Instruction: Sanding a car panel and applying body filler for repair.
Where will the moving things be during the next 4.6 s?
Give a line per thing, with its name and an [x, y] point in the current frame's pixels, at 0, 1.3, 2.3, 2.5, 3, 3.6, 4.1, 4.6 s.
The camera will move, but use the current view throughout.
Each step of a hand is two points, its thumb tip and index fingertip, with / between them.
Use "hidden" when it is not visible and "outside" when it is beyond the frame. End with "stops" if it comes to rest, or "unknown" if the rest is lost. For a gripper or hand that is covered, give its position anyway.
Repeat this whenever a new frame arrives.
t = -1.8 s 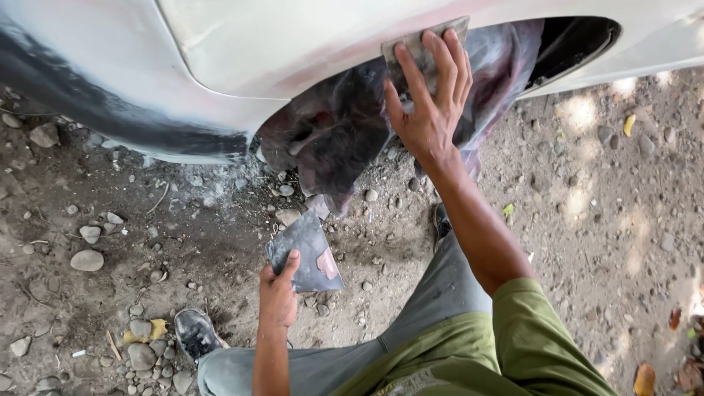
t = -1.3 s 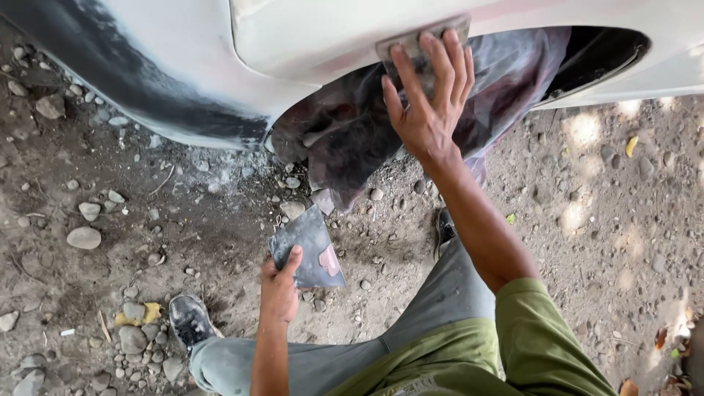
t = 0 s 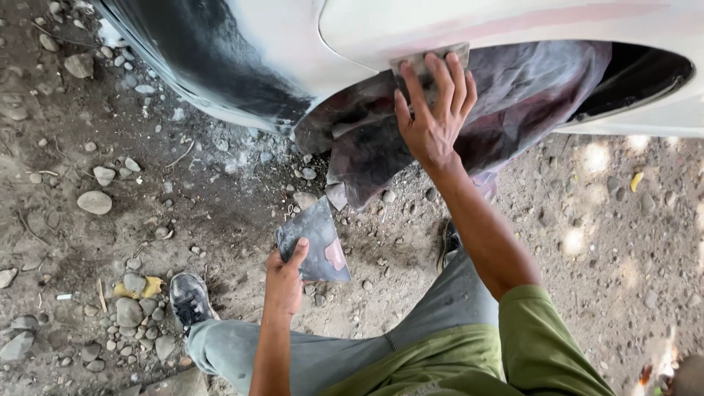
large metal putty scraper with pink filler blob: [312, 243] [394, 172] [348, 152] [352, 146] [372, 145] [390, 149] [374, 159] [347, 159]
small rectangular metal filler spreader: [431, 75] [532, 209] [652, 54] [659, 46] [651, 59] [691, 58] [669, 43] [617, 37]
left hand: [304, 241]/[307, 246] [372, 165]/[366, 188] [336, 143]/[324, 164] [341, 137]/[336, 151] [363, 134]/[360, 140] [382, 138]/[376, 151] [367, 147]/[361, 156] [341, 150]/[334, 152]
right hand: [400, 91]/[404, 66] [508, 279]/[496, 231] [631, 64]/[663, 46] [641, 56]/[674, 36] [631, 60]/[665, 40] [669, 64]/[697, 45] [649, 42]/[691, 27] [593, 35]/[640, 21]

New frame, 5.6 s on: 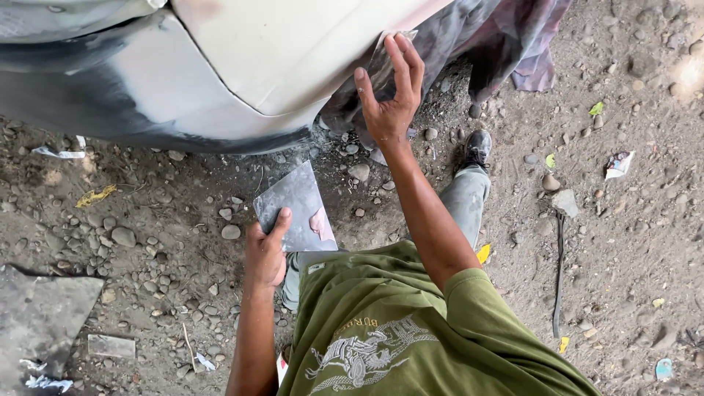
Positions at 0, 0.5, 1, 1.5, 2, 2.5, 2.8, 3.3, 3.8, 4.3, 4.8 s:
large metal putty scraper with pink filler blob: [294, 210] [310, 179] [349, 159] [308, 170] [303, 173] [310, 167] [343, 160] [322, 146] [318, 153] [306, 160] [291, 172]
small rectangular metal filler spreader: [387, 62] [389, 141] [416, 177] [451, 35] [424, 34] [411, 97] [428, 155] [525, 31] outside outside [424, 34]
left hand: [285, 212]/[290, 216] [299, 186]/[302, 198] [346, 171]/[348, 191] [301, 176]/[309, 188] [296, 181]/[302, 193] [303, 170]/[313, 185] [328, 160]/[328, 182] [311, 155]/[316, 180] [307, 159]/[314, 173] [296, 166]/[302, 169] [282, 179]/[290, 190]
right hand: [359, 70]/[388, 39] [380, 165]/[375, 129] [419, 214]/[393, 193] [419, 59]/[425, 33] [393, 59]/[393, 42] [396, 124]/[395, 98] [420, 200]/[405, 167] [506, 54]/[527, 10] outside [459, 6]/outside [399, 44]/[434, 9]

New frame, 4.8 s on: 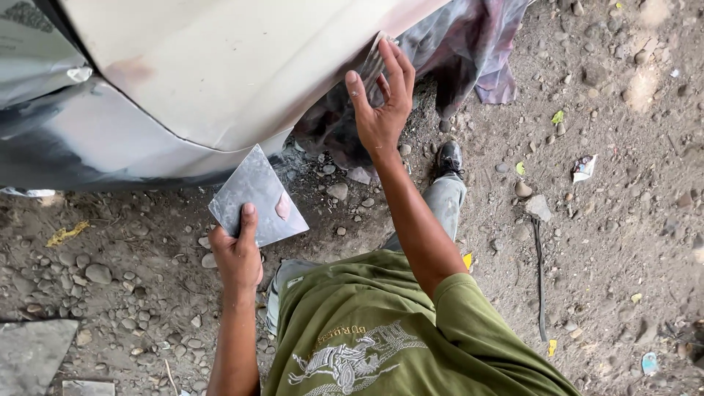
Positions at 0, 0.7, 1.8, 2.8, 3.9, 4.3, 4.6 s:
large metal putty scraper with pink filler blob: [257, 201] [242, 220] [228, 240] [242, 208] [227, 224] [222, 231] [232, 223]
small rectangular metal filler spreader: [374, 65] [335, 95] [301, 130] [334, 193] [318, 116] [293, 136] [298, 168]
left hand: [248, 209]/[259, 219] [234, 227]/[244, 233] [221, 246]/[235, 256] [239, 217]/[254, 230] [217, 233]/[231, 236] [213, 240]/[230, 250] [221, 230]/[237, 240]
right hand: [351, 75]/[380, 42] [310, 105]/[335, 76] [277, 139]/[292, 117] [341, 218]/[317, 196] [297, 130]/[312, 101] [269, 147]/[286, 123] [288, 193]/[284, 165]

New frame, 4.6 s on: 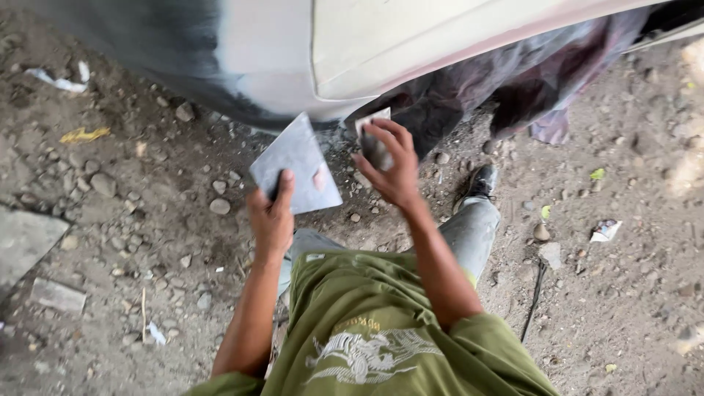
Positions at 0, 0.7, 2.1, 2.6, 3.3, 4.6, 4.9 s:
large metal putty scraper with pink filler blob: [296, 169] [316, 159] [283, 163] [281, 166] [280, 171] [452, 167] [414, 173]
small rectangular metal filler spreader: [375, 136] [380, 189] [436, 86] [369, 113] [397, 98] [444, 232] [462, 208]
left hand: [286, 173]/[293, 188] [301, 172]/[306, 188] [276, 171]/[281, 180] [273, 174]/[281, 188] [272, 178]/[280, 191] [441, 177]/[431, 189] [406, 166]/[403, 182]
right hand: [354, 159]/[364, 129] [382, 228]/[371, 198] [413, 92]/[439, 69] [349, 123]/[369, 100] [370, 102]/[396, 83] [431, 255]/[430, 224] [450, 247]/[451, 209]

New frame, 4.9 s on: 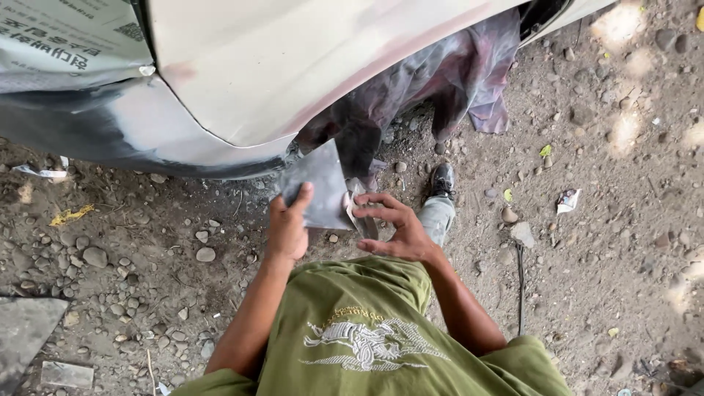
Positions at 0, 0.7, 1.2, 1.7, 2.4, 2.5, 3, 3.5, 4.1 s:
large metal putty scraper with pink filler blob: [318, 190] [278, 197] [249, 209] [291, 195] [336, 189] [331, 203] [431, 141] [283, 258] [405, 277]
small rectangular metal filler spreader: [362, 210] [463, 33] [327, 124] [338, 213] [423, 174] [437, 187] [371, 214] [433, 197] [241, 155]
left hand: [309, 187]/[311, 199] [268, 197]/[271, 195] [239, 212]/[245, 212] [273, 197]/[279, 198] [353, 208]/[355, 206] [345, 224]/[351, 221] [417, 171]/[426, 185] [295, 280]/[298, 274] [415, 288]/[416, 278]
right hand: [361, 244]/[353, 213] [462, 43]/[474, 24] [308, 133]/[328, 109] [342, 231]/[332, 205] [442, 205]/[406, 187] [452, 222]/[416, 205] [380, 204]/[366, 178] [444, 219]/[410, 214] [278, 147]/[278, 149]

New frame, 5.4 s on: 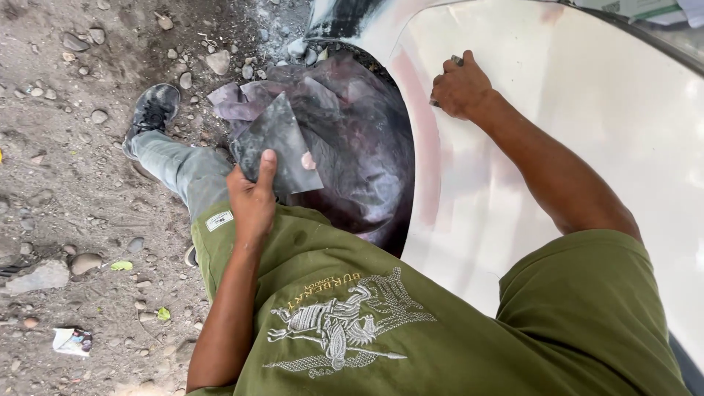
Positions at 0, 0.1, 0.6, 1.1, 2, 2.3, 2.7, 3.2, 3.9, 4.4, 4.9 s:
large metal putty scraper with pink filler blob: [277, 148] [288, 154] [326, 180] [331, 195] [333, 201] [415, 188] [477, 196] [491, 221] [536, 225] [582, 296] [593, 284]
small rectangular metal filler spreader: [445, 80] [447, 86] [459, 124] [463, 150] [459, 235] [446, 251] [468, 262] [496, 275] [606, 341] [545, 340] [574, 328]
left hand: [266, 154]/[271, 160] [280, 159]/[284, 170] [319, 183]/[319, 186] [328, 197]/[327, 203] [330, 203]/[327, 205] [407, 179]/[405, 178] [474, 200]/[451, 201] [496, 221]/[474, 222] [552, 212]/[532, 208] [601, 287]/[570, 297] [611, 278]/[586, 281]
right hand: [442, 103]/[448, 104] [445, 109]/[450, 110] [454, 146]/[459, 149] [459, 169]/[453, 170] [448, 251]/[446, 249] [431, 255]/[454, 231] [466, 252]/[501, 229] [463, 274]/[505, 268] [620, 384]/[611, 349] [555, 325]/[536, 326] [587, 310]/[564, 306]

